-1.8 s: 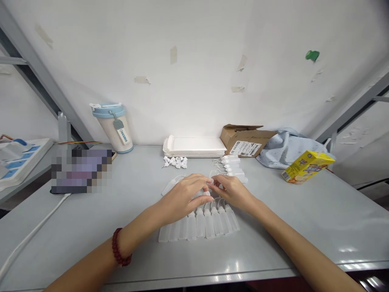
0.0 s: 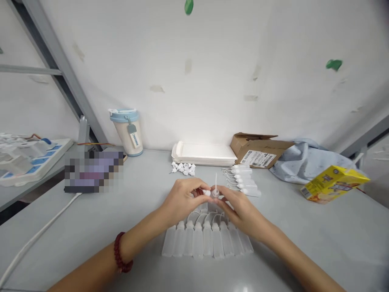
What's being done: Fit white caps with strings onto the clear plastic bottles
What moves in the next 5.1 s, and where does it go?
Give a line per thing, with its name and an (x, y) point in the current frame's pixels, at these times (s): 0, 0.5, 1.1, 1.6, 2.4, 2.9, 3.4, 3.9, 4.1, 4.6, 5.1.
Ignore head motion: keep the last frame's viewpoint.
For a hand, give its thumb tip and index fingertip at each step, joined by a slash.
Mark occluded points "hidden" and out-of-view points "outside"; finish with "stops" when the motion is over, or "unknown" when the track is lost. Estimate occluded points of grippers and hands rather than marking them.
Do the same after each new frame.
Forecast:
clear plastic bottle: (217, 194) (216, 200) (221, 208) (222, 205) (223, 204) (224, 208) (224, 208) (221, 197) (222, 195) (222, 196) (218, 198)
white nozzle cap: (207, 193) (206, 192) (208, 199) (209, 197) (211, 197) (212, 202) (211, 201) (209, 195) (211, 194) (210, 197) (208, 200)
left hand: (213, 198)/(212, 195) (211, 197)/(209, 193) (216, 208)/(209, 206) (215, 203)/(216, 203) (213, 202)/(215, 201) (214, 200)/(210, 212) (217, 203)/(217, 204) (212, 194)/(206, 209) (209, 191)/(205, 204) (214, 199)/(211, 205) (213, 205)/(211, 205)
right hand: (216, 199)/(211, 199) (217, 200)/(206, 203) (220, 197)/(211, 191) (222, 194)/(214, 193) (224, 194)/(217, 193) (225, 196)/(218, 195) (223, 197)/(220, 197) (219, 201)/(222, 196) (220, 199)/(222, 194) (224, 196)/(221, 195) (222, 196)/(220, 197)

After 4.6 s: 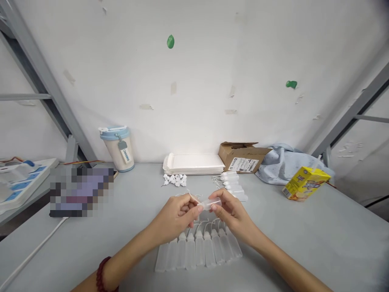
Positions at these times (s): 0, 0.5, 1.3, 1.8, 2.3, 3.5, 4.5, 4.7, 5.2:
clear plastic bottle: (210, 204) (207, 207) (209, 207) (208, 207) (231, 179) stops
clear plastic bottle: (235, 246) (235, 246) (235, 246) (235, 246) (235, 246) (235, 246) (235, 245) (235, 245) (242, 232)
white nozzle cap: (200, 206) (198, 209) (201, 209) (201, 210) (224, 179) (225, 175) hidden hidden hidden
white nozzle cap: hidden hidden hidden hidden hidden (167, 182) (171, 185) (173, 186) (175, 187)
left hand: (204, 208)/(201, 214) (203, 214)/(201, 214) (203, 213)/(203, 222) (200, 213)/(200, 220) (175, 189)/(176, 194) (167, 186)/(167, 181) (171, 187)/(170, 186) (172, 188)/(172, 187) (174, 189)/(174, 187)
right hand: (212, 204)/(210, 203) (210, 205)/(209, 205) (211, 202)/(212, 207) (211, 198)/(214, 208) (231, 178)/(230, 179) (238, 179)/(242, 175) (231, 240)/(251, 247) (233, 240)/(252, 247) (236, 229)/(252, 236)

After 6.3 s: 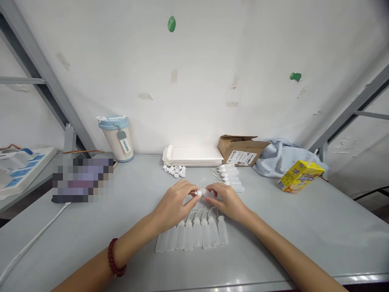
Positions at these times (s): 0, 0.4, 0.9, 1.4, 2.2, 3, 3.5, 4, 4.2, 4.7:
left hand: (198, 195)/(201, 194) (198, 193)/(200, 192) (199, 190)/(196, 201) (199, 197)/(200, 196) (201, 194)/(199, 203) (199, 201)/(200, 201) (198, 188)/(193, 207) (201, 197)/(201, 206) (200, 195)/(198, 205) (201, 191)/(196, 212)
right hand: (205, 198)/(206, 194) (205, 198)/(204, 193) (206, 199)/(204, 194) (206, 198)/(203, 197) (206, 197)/(202, 202) (207, 197)/(203, 204) (207, 197)/(202, 194) (211, 190)/(206, 199) (211, 188)/(206, 198) (211, 197)/(205, 194)

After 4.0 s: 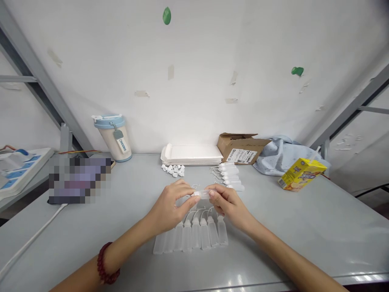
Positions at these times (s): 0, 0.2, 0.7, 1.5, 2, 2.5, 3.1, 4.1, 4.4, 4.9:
clear plastic bottle: (205, 195) (205, 194) (207, 196) (207, 189) (231, 172) (234, 172) (232, 167) stops
clear plastic bottle: (222, 232) (222, 232) (222, 232) (222, 232) (222, 232) (222, 232) (222, 232) (227, 226) (229, 219) (225, 208)
white nozzle cap: (196, 195) (196, 195) (196, 196) (200, 189) (223, 172) (225, 172) (222, 167) hidden hidden hidden
white nozzle cap: hidden hidden hidden hidden hidden hidden (169, 177) (180, 181) stops
left hand: (199, 197)/(199, 207) (199, 195)/(197, 205) (199, 191)/(195, 213) (197, 189)/(193, 204) (171, 177)/(179, 177) (172, 178)/(179, 178) (171, 178)/(173, 176) (180, 184)/(183, 180) stops
right hand: (210, 190)/(204, 199) (210, 188)/(205, 197) (210, 197)/(204, 193) (213, 184)/(209, 192) (230, 171)/(229, 172) (233, 174)/(237, 177) (238, 170)/(245, 177) (223, 224)/(242, 232) (221, 220)/(237, 219) (218, 208)/(223, 200)

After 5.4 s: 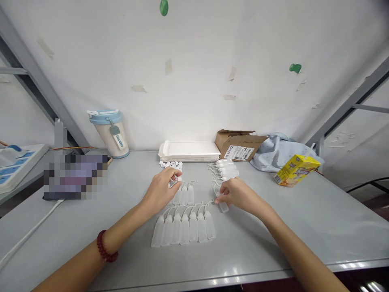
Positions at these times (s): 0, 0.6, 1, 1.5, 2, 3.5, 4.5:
clear plastic bottle: (222, 202) (218, 195) (211, 194) (206, 198) (207, 198) (203, 189) (205, 188)
white nozzle cap: (179, 178) (180, 179) (189, 187) (195, 192) (196, 192) (192, 190) (195, 191)
left hand: (180, 181)/(182, 177) (182, 182)/(184, 178) (192, 188)/(190, 186) (196, 194)/(199, 194) (198, 192)/(197, 195) (197, 189)/(194, 199) (198, 192)/(195, 204)
right hand: (216, 200)/(222, 199) (219, 196)/(223, 198) (208, 192)/(208, 193) (203, 194)/(197, 199) (205, 188)/(203, 193) (204, 191)/(204, 185) (211, 184)/(206, 188)

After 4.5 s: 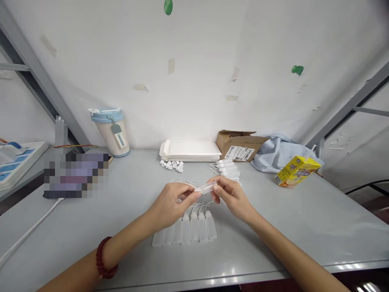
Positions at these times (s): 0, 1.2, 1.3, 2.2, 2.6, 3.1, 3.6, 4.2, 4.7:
clear plastic bottle: (206, 188) (206, 193) (207, 193) (231, 171) (234, 179) stops
white nozzle cap: (197, 191) (198, 195) (198, 195) (224, 173) (226, 179) stops
left hand: (200, 192)/(196, 203) (204, 195)/(198, 208) (204, 197)/(199, 206) (176, 170)/(176, 173) (172, 165)/(172, 172) (168, 163)/(169, 170) (164, 166)/(166, 165) (170, 172)/(174, 171) (167, 175)/(171, 173)
right hand: (213, 184)/(207, 188) (211, 184)/(219, 201) (211, 184)/(220, 201) (235, 166)/(237, 170) (235, 175)/(239, 178) (237, 180)/(242, 175) (237, 180)/(247, 179) (207, 219)/(230, 232) (209, 223)/(229, 229)

